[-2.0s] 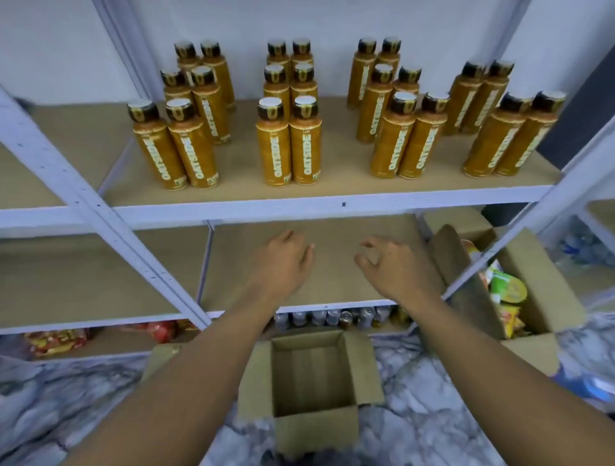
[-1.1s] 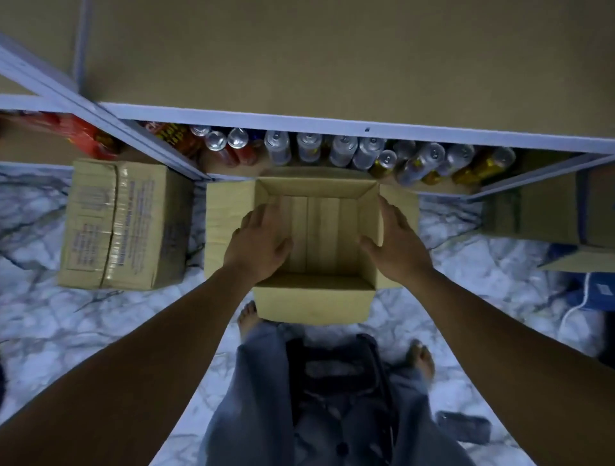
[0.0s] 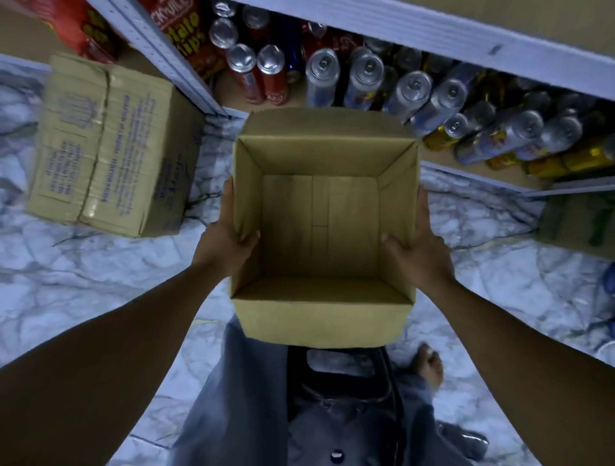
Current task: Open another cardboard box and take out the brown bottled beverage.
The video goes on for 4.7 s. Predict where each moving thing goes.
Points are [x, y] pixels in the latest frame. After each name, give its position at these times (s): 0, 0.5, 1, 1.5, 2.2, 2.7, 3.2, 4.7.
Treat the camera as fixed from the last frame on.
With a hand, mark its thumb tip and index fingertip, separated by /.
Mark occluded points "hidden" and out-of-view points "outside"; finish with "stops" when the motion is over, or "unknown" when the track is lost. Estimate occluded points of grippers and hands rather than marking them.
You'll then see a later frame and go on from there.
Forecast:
empty plain cardboard box: [324, 229] [138, 302] outside outside outside outside outside outside
printed cardboard box of bottled drinks: [115, 149] [115, 149] [115, 149] [115, 149] [115, 149] [115, 149] [115, 149] [158, 175]
left hand: [256, 232]/[223, 178] [67, 329]/outside outside outside outside outside outside [87, 104]/[77, 53]
right hand: [387, 234]/[428, 188] [257, 230]/[253, 117] outside outside outside outside outside [111, 99]/[122, 57]

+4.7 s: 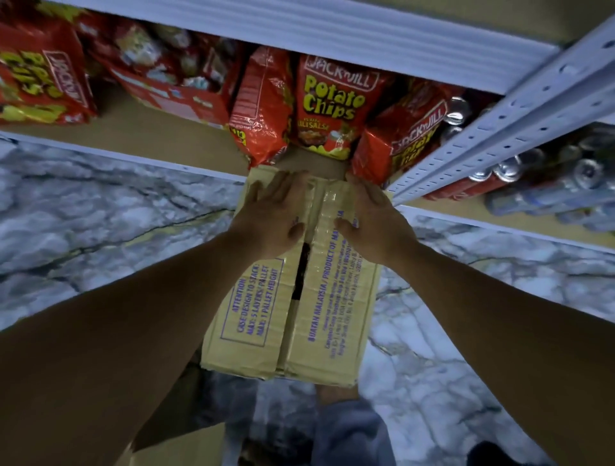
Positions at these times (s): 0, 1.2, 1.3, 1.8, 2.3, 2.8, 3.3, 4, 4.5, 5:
printed cardboard box of bottled drinks: [298, 274] [297, 282] [297, 284] [302, 287] [308, 296] [406, 369] outside outside outside outside
left hand: [301, 222]/[301, 168] [232, 265]/[208, 196] [226, 275]/[201, 210] [209, 280]/[187, 217] [206, 282]/[198, 218] [326, 314]/[352, 250] outside outside outside outside
right hand: [338, 217]/[352, 171] [373, 286]/[408, 233] [375, 294]/[409, 247] [378, 320]/[441, 273] [409, 329]/[447, 272] [536, 438]/[601, 382] outside outside outside outside

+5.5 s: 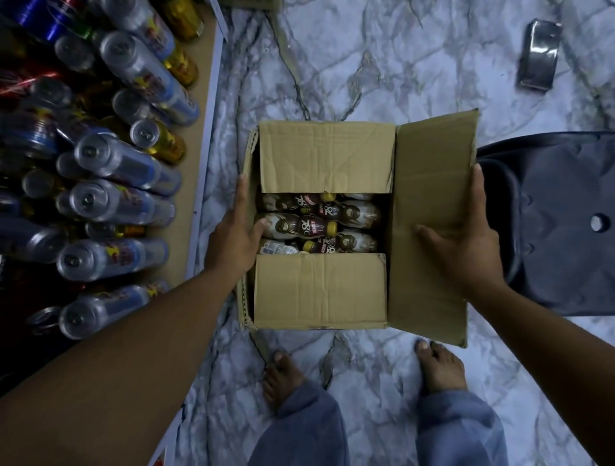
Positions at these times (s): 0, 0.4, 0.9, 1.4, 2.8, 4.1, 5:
printed cardboard box of bottled drinks: [325, 226] [316, 225] [255, 219] [253, 217] [261, 216] [262, 219] [256, 220]
left hand: [265, 219]/[241, 175] [245, 218]/[231, 177] [188, 211]/[167, 171] [189, 208]/[166, 171] [218, 270]/[158, 265] [210, 242]/[143, 290] [187, 323]/[162, 368]
right hand: [420, 223]/[483, 163] [408, 222]/[468, 159] [343, 216]/[395, 158] [315, 225]/[356, 175] [330, 230]/[334, 173] [230, 186]/[178, 121] [223, 110]/[191, 69]

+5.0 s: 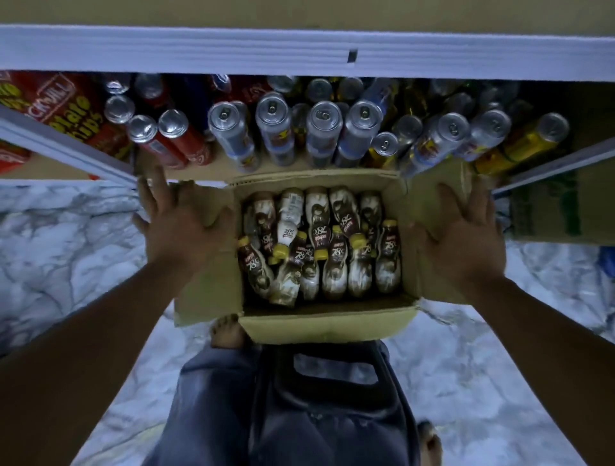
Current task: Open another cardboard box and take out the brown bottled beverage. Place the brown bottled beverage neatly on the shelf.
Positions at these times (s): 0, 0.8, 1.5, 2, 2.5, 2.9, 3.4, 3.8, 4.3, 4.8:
brown Kopiko bottle with yellow cap: [288, 221] [288, 221] [288, 221] [291, 211] [292, 164] [294, 141] [290, 107] hidden hidden outside
brown Kopiko bottle with yellow cap: [347, 217] [347, 217] [347, 217] [352, 212] [362, 170] [385, 143] [403, 109] outside hidden outside
left hand: [229, 207]/[188, 188] [254, 226]/[222, 203] [307, 238]/[269, 202] [292, 224]/[266, 197] [296, 177]/[277, 132] [302, 155]/[288, 73] [329, 54]/outside unknown
right hand: [415, 221]/[446, 189] [396, 227]/[422, 197] [342, 239]/[375, 197] [347, 225]/[375, 191] [360, 176]/[385, 129] [373, 147]/[415, 60] [399, 45]/outside unknown

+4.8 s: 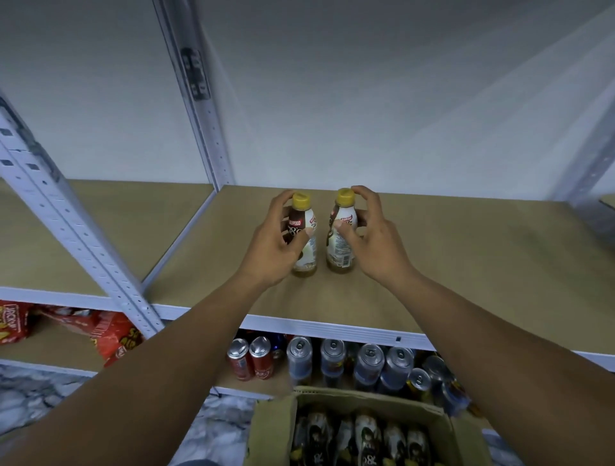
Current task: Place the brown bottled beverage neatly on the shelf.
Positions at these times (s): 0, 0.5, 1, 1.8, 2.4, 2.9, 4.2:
brown Kopiko bottle with yellow cap: [303, 234] [302, 224] [302, 219] [305, 218] stops
brown Kopiko bottle with yellow cap: [341, 232] [339, 224] [337, 218] [343, 217] [338, 216] stops
left hand: [310, 231]/[299, 193] [309, 249]/[293, 211] [307, 245]/[285, 209] [311, 246]/[282, 205] [317, 243]/[285, 204] [314, 243]/[285, 204] [355, 382]/[339, 344]
right hand: [338, 221]/[352, 188] [331, 243]/[353, 209] [332, 239]/[352, 206] [328, 241]/[352, 210] [331, 239]/[358, 208] [327, 242]/[353, 210] [392, 387]/[396, 367]

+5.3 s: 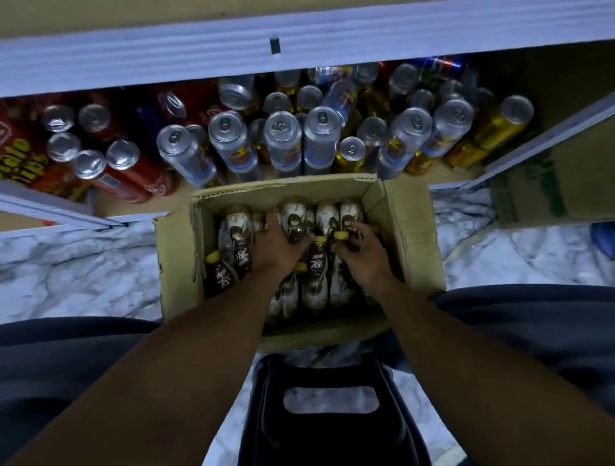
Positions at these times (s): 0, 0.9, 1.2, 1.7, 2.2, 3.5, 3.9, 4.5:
brown Kopiko bottle with yellow cap: [296, 231] [277, 211] hidden hidden hidden outside outside outside
brown Kopiko bottle with yellow cap: [341, 269] [350, 238] hidden hidden hidden hidden hidden hidden
left hand: [318, 231]/[276, 209] [300, 189]/[265, 140] [332, 59]/outside unknown
right hand: [331, 245]/[347, 224] [344, 197]/[355, 170] [409, 63]/outside unknown

